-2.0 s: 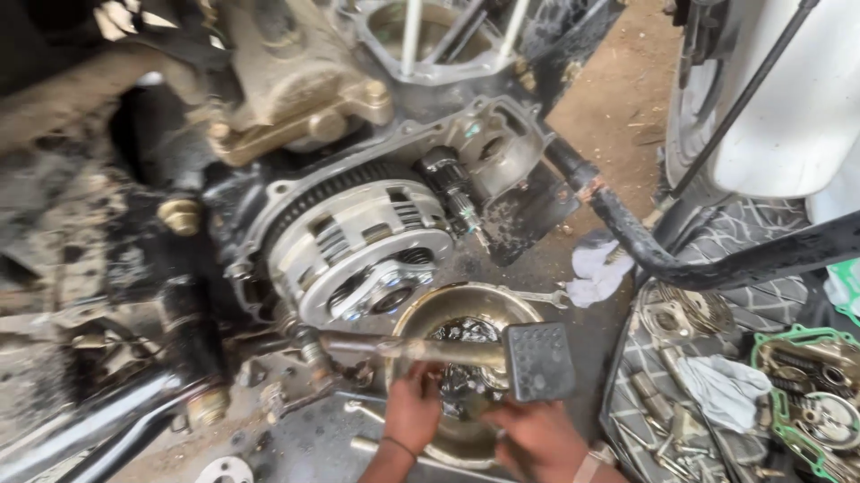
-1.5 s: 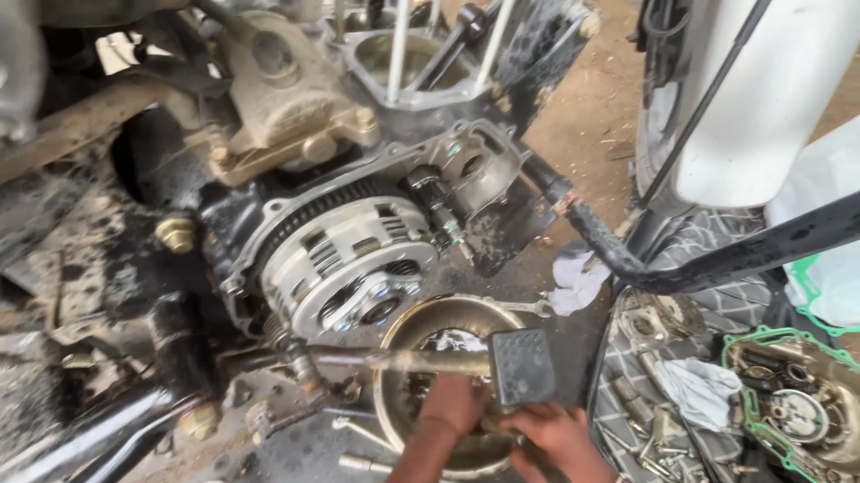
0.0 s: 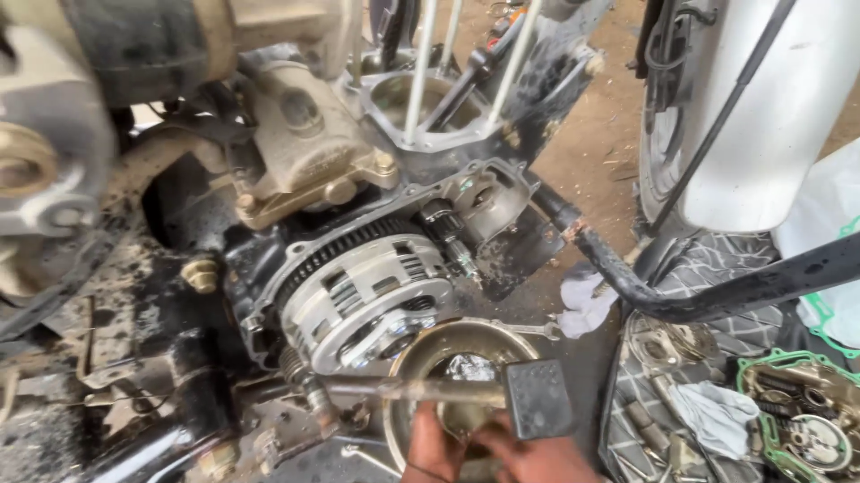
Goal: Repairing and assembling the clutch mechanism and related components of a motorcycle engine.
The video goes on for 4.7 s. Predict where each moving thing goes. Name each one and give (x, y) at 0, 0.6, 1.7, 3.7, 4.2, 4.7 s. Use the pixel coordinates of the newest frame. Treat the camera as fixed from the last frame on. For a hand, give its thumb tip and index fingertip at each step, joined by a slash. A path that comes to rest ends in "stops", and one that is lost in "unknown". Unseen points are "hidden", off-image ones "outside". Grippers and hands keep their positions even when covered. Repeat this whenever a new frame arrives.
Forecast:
round silver metal cover plate: (816, 444) (816, 444) (816, 444) outside outside outside
dark-handled cleaning brush: (477, 421) (497, 431) (594, 451) (493, 381) stops
cylindrical metal rotor: (454, 416) (455, 412) (452, 381) (458, 398) stops
left hand: (431, 383)/(457, 380) (431, 388)/(446, 381) (457, 388)/(445, 363) unknown
right hand: (486, 434)/(486, 413) (471, 452)/(463, 440) (560, 444)/(554, 438) (846, 477)/(854, 448) outside (518, 388)/(511, 380)

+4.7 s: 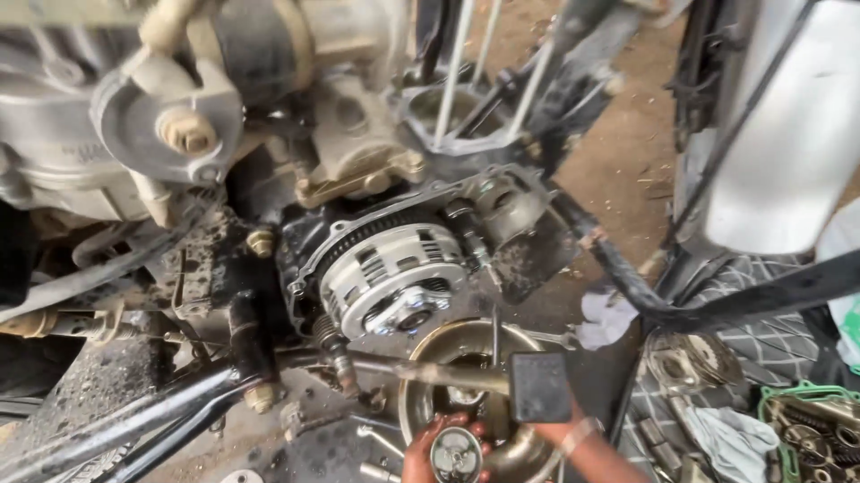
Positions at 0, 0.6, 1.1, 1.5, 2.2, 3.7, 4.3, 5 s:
round silver metal cover plate: (456, 455) (462, 427) (471, 414) (479, 413) (483, 414) (460, 413) (456, 415) (470, 413)
dark-handled cleaning brush: (496, 376) (544, 446) (593, 428) (529, 444) (547, 436) (503, 436) (552, 449) (514, 455)
left hand: (451, 430)/(465, 415) (448, 402)/(463, 397) (443, 388)/(472, 386) (455, 393)/(477, 386) (453, 384)/(481, 383) (422, 373)/(462, 374) (426, 375)/(450, 378) (431, 381)/(466, 373)
right hand: (524, 389)/(518, 382) (532, 431)/(532, 416) (541, 424)/(541, 407) (509, 445)/(505, 426) (535, 437)/(528, 415) (495, 468)/(497, 450) (528, 425)/(532, 418) (507, 441)/(507, 433)

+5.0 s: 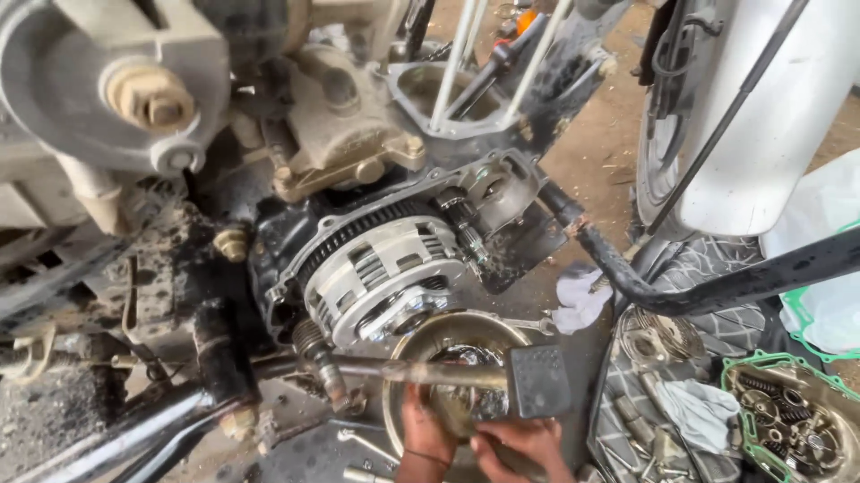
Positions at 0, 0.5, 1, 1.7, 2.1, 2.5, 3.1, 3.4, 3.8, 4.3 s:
round silver metal cover plate: (450, 407) (442, 404) (444, 416) (448, 410) (445, 408) (448, 419) (444, 406) (441, 429) (429, 410) (436, 410)
dark-handled cleaning brush: (497, 448) (558, 435) (534, 438) (490, 440) (485, 440) (554, 446) (501, 434) (479, 460) (549, 434) (555, 434)
left hand: (407, 375)/(442, 364) (405, 375)/(441, 372) (433, 396)/(427, 369) (418, 379)/(445, 371) (406, 374)/(449, 365) (411, 375)/(459, 379) (402, 371)/(442, 364) (394, 377)/(426, 368) (390, 376)/(433, 376) (388, 376)/(437, 372)
right hand: (490, 434)/(489, 426) (521, 422)/(522, 405) (518, 432)/(513, 408) (495, 435)/(501, 424) (498, 426)/(513, 392) (511, 427)/(514, 394) (496, 436)/(498, 417) (499, 436)/(498, 412) (495, 437)/(488, 425) (469, 470)/(464, 447)

